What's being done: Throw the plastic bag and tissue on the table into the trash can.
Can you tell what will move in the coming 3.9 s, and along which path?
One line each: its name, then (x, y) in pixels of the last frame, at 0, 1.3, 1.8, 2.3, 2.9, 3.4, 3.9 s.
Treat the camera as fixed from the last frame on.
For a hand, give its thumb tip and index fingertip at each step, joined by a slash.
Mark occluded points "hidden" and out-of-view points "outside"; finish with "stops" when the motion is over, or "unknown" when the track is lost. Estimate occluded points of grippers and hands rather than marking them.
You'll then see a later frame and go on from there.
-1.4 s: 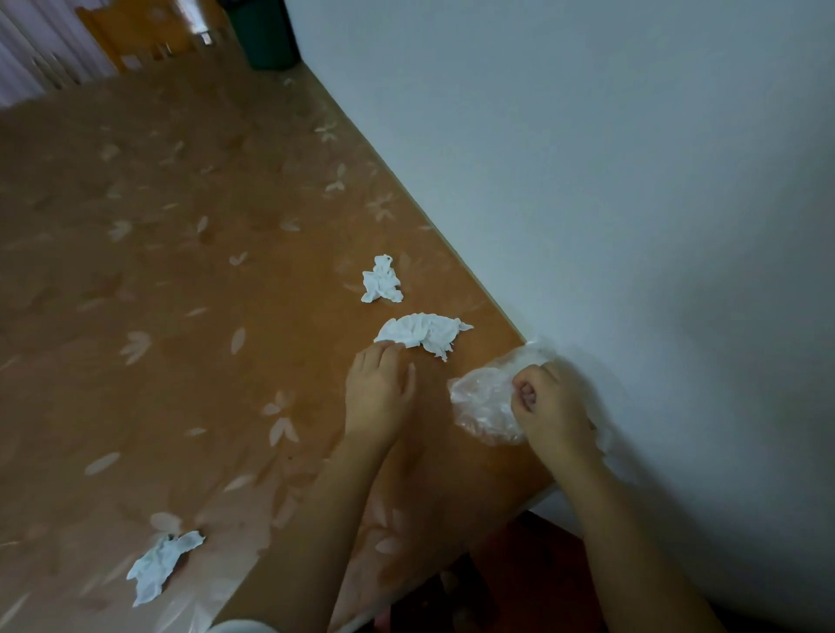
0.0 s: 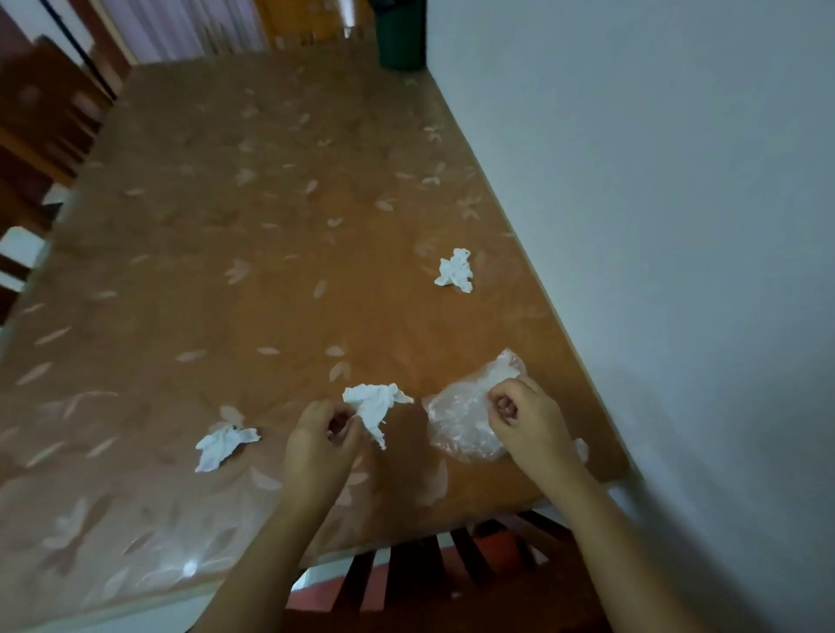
clear plastic bag: (470, 411) outside outside outside outside outside outside
large crumpled white tissue: (374, 405) hidden outside outside outside outside outside
right hand: (492, 405)/(489, 404) outside outside outside outside outside outside

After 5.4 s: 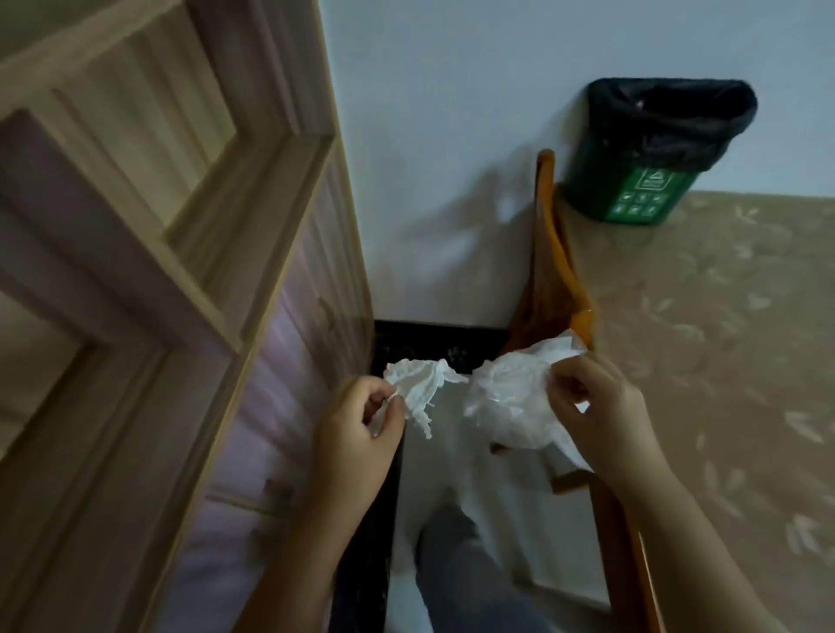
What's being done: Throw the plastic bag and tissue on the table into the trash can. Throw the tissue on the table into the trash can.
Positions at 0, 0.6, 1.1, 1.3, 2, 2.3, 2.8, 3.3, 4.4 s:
clear plastic bag: (517, 395) (592, 186) (672, 74) (679, 63) (688, 67) (688, 67) (688, 67) hidden hidden
large crumpled white tissue: (419, 386) (528, 133) (593, 35) (611, 11) (698, 61) (703, 74) (694, 92) hidden hidden
left hand: (400, 401)/(394, 397) (510, 151)/(505, 149) (571, 55)/(570, 55) (591, 33)/(591, 30) (686, 73)/(686, 73) (686, 100)/(700, 91) (680, 211)/(705, 206) (666, 409)/(684, 434) unknown
right hand: (555, 385)/(549, 384) (625, 179)/(620, 176) (701, 70)/(697, 65) (708, 58)/(705, 52) (701, 153)/(713, 144) (679, 187)/(693, 178) (679, 255)/(702, 257) (618, 498)/(642, 524) unknown

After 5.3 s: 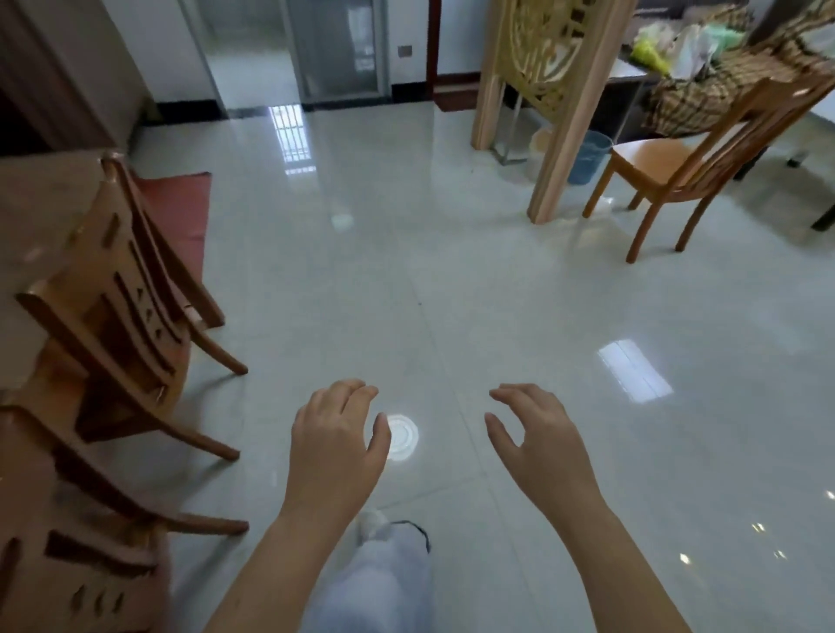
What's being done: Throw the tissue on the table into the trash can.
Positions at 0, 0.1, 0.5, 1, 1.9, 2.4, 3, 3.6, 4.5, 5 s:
left hand: (379, 415)/(372, 402) (353, 362)/(346, 358) (264, 201)/(264, 207) (250, 126)/(245, 130) (112, 51)/(112, 60) (22, 55)/(19, 70) outside outside outside outside
right hand: (489, 415)/(493, 398) (456, 362)/(459, 346) (339, 196)/(341, 191) (301, 122)/(300, 115) (148, 42)/(148, 44) (49, 45)/(51, 55) outside outside outside outside

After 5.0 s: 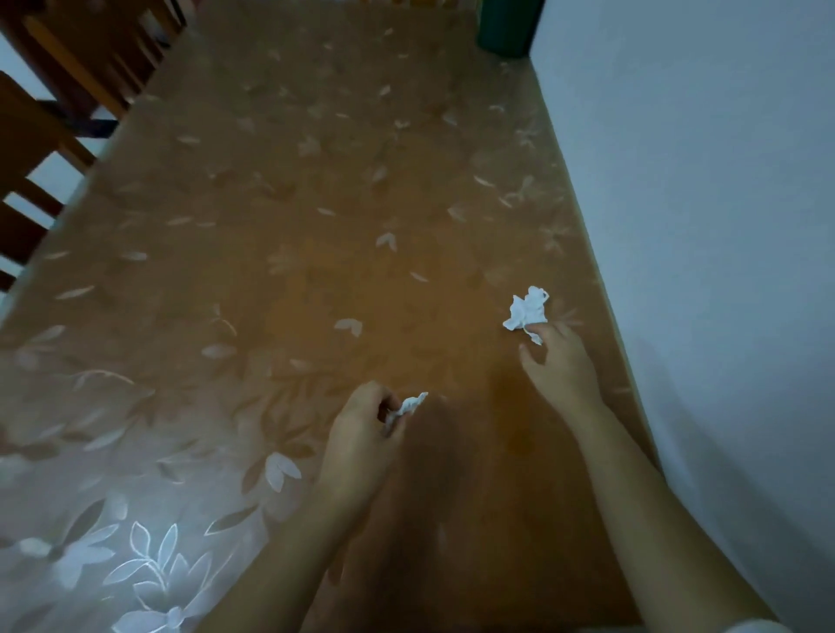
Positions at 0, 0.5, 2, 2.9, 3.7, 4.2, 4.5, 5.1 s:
small twisted white tissue: (408, 406) (380, 414) outside outside outside outside outside outside
small crumpled white tissue: (527, 312) (515, 319) outside outside outside outside outside outside
left hand: (404, 410)/(398, 414) (377, 423)/(371, 425) outside outside outside outside outside outside
right hand: (524, 344)/(526, 327) (498, 335)/(500, 328) outside outside outside outside outside outside

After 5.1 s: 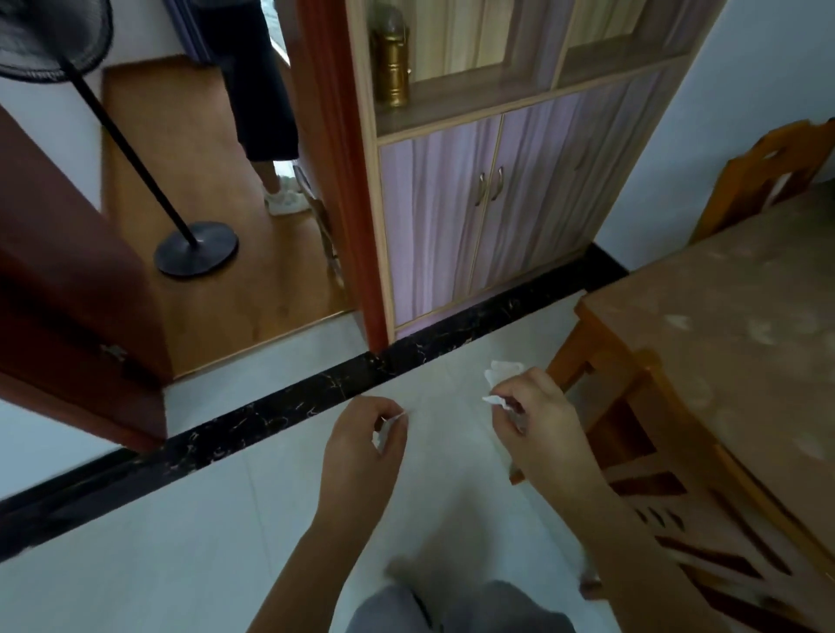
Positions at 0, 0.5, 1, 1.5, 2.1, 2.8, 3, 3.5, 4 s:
small twisted white tissue: (389, 426) (478, 222) (580, 149) (639, 93) (754, 78) outside outside outside outside
small crumpled white tissue: (502, 382) (536, 244) (620, 182) (676, 127) (803, 98) outside outside outside outside
left hand: (405, 415)/(406, 412) (481, 227)/(485, 218) (577, 148)/(577, 148) (640, 90)/(636, 94) (750, 84)/(755, 72) outside outside outside outside
right hand: (501, 404)/(495, 398) (537, 260)/(532, 250) (612, 194)/(613, 186) (662, 133)/(665, 125) (789, 102)/(794, 95) outside outside outside outside

